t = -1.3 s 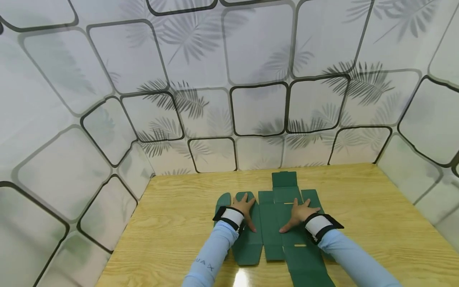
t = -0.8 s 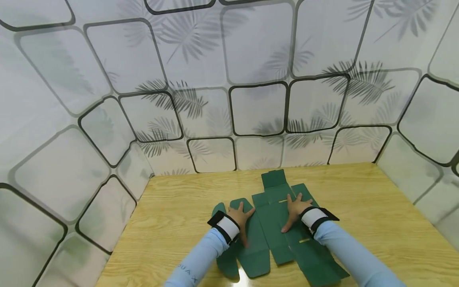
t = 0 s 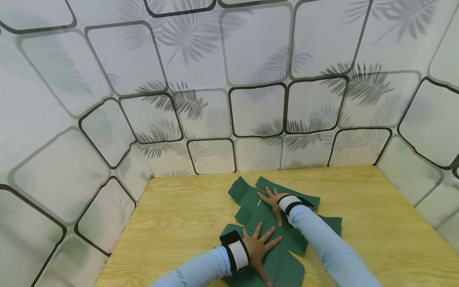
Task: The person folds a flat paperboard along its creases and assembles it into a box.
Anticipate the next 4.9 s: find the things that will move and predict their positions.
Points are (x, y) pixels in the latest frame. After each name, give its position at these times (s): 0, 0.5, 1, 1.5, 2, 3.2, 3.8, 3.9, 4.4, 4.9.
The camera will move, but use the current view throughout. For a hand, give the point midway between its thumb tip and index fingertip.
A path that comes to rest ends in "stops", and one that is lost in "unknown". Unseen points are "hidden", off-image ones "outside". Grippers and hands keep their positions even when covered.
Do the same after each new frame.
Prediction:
dark green paperboard box: (271, 225) (268, 224) (268, 217) (267, 216) (267, 215) (268, 210) (268, 209) (272, 208) (269, 211) (269, 212)
left hand: (276, 258) (293, 246) stops
right hand: (267, 208) (252, 206) (251, 196) (260, 182) (262, 180) (266, 175) stops

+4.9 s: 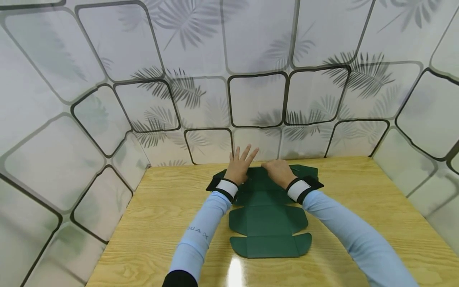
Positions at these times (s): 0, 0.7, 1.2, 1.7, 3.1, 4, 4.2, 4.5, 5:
left hand: (252, 162) (255, 166) (249, 168) (237, 203) (263, 208) (242, 180) unknown

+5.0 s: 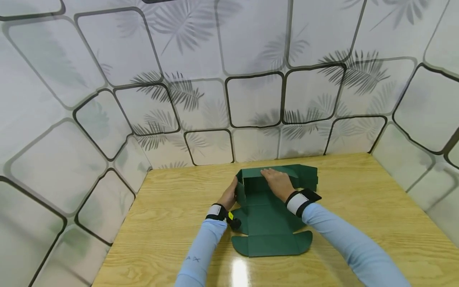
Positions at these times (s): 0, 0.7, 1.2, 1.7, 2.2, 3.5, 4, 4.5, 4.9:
left hand: (239, 176) (249, 182) (247, 183) (248, 183) (249, 181) (242, 181) (239, 182) stops
right hand: (264, 174) (264, 174) (264, 174) (264, 174) (263, 174) (262, 173) (259, 169) (271, 161) (262, 168)

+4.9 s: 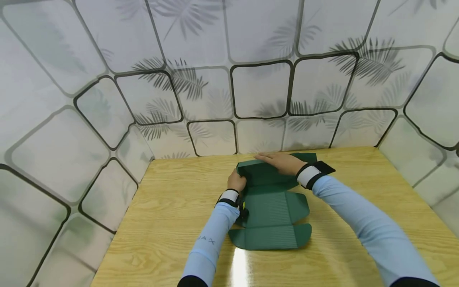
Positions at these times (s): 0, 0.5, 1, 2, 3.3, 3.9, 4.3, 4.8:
right hand: (267, 161) (266, 163) (267, 163) (291, 162) (275, 181) (275, 183) (285, 174) (307, 132)

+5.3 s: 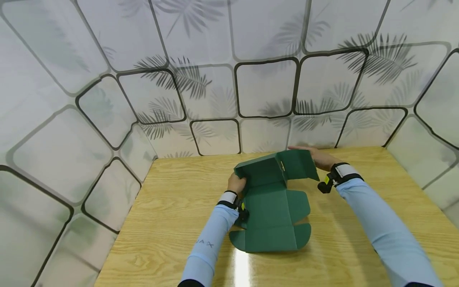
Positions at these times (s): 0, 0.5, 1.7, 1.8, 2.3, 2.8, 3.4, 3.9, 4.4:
dark green paperboard box: (267, 195) (267, 197) (269, 198) (269, 198) (270, 198) (270, 199) (270, 200) (268, 202) (265, 206)

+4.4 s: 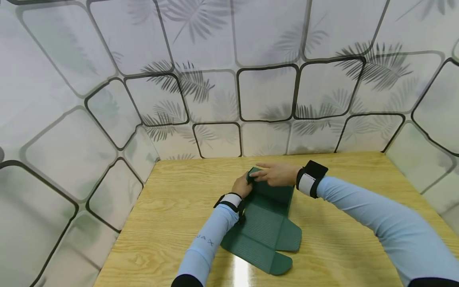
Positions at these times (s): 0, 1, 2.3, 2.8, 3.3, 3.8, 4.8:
dark green paperboard box: (265, 209) (271, 197) (279, 192) (278, 188) (280, 188) (279, 188) (279, 200)
left hand: (252, 177) (218, 167) (242, 164) (244, 160) (263, 162) (265, 167) (262, 200)
right hand: (273, 179) (298, 219) (323, 142) (301, 155) (294, 159) (289, 164) (294, 207)

